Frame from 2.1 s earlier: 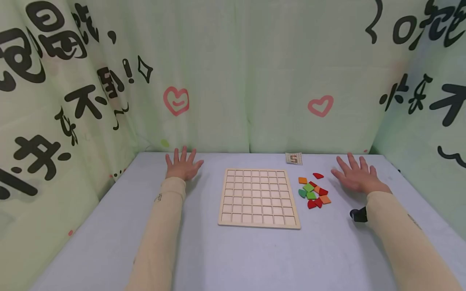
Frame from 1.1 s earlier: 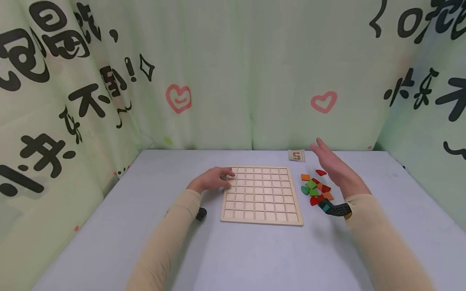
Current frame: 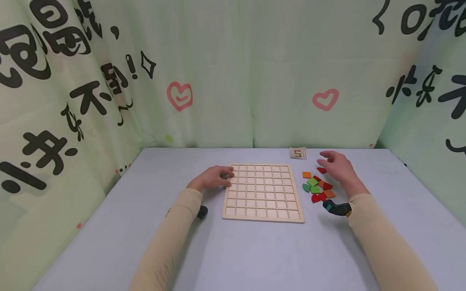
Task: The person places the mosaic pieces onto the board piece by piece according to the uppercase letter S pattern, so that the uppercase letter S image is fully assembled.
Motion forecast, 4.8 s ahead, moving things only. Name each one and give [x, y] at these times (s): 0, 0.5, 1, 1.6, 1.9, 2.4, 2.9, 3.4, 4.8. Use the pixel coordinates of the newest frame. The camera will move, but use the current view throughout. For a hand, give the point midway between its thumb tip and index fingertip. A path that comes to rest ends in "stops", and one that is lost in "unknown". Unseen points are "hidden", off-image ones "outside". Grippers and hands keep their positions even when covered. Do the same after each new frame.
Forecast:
red quarter-circle mosaic piece: [322, 170] [320, 169] [320, 168] [319, 168] [321, 169] [318, 169] [315, 169] [313, 169] [309, 170]
right hand: [324, 157] [324, 169] [323, 168] [319, 169] [325, 169] [322, 168] [319, 169] [318, 170] [314, 169]

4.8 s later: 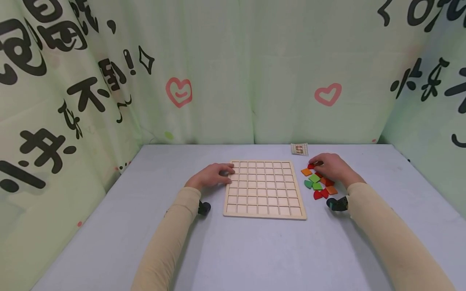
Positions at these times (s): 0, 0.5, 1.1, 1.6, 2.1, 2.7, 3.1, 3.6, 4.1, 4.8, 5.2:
red quarter-circle mosaic piece: [311, 167] [310, 166] [294, 161] [270, 164] [260, 170] [253, 170] stops
right hand: [316, 166] [314, 166] [299, 160] [277, 163] [267, 167] [259, 169] [258, 169] [258, 170] [258, 170] [259, 167] [275, 161]

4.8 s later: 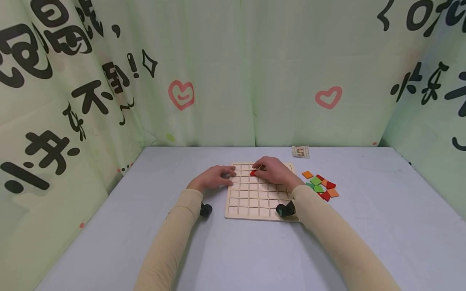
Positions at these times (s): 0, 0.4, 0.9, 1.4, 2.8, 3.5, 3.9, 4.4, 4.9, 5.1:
orange square mosaic piece: [308, 175] [308, 175] [308, 175] [307, 175] [303, 172] [303, 171] [303, 171] [303, 170] [300, 168] [297, 167]
right hand: [260, 170] [276, 163] [296, 163] [309, 170] [306, 171] [305, 170] [305, 169] [305, 169] [301, 166] [298, 165]

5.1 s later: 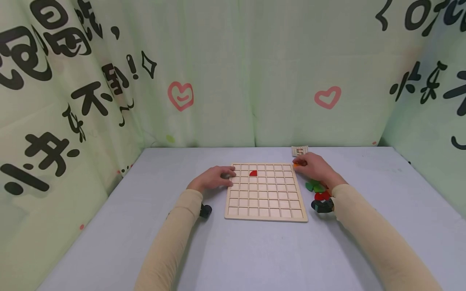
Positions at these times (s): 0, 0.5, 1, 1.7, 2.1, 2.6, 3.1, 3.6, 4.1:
orange square mosaic piece: [296, 167] [288, 164] [277, 168] [264, 172] stops
right hand: [298, 165] [291, 163] [280, 167] [268, 171] [267, 172] [267, 171] [266, 171] [266, 172] [272, 169]

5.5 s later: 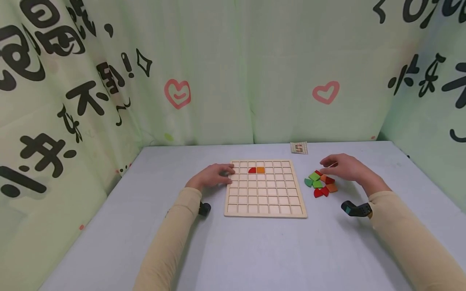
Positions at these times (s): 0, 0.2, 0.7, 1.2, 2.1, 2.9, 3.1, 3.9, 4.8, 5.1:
red quarter-circle mosaic piece: [319, 172] [319, 172] [316, 172] [313, 172] [310, 171] [298, 164] [289, 166] [269, 170] stops
right hand: [324, 168] [325, 170] [319, 173] [315, 172] [314, 170] [300, 165] [293, 167] [273, 170] stops

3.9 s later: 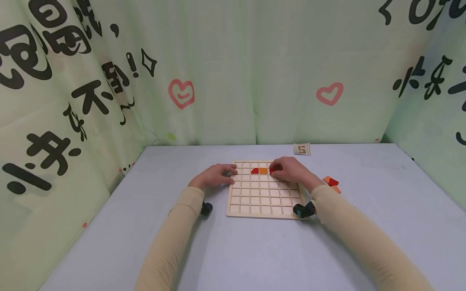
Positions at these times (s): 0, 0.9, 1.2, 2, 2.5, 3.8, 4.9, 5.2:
light green square mosaic piece: [320, 186] [320, 186] [320, 186] [320, 186] [320, 186] [317, 182] [302, 176] [290, 176]
right hand: [276, 171] [276, 170] [276, 170] [286, 167] [314, 174] [319, 182] [305, 176] [295, 176]

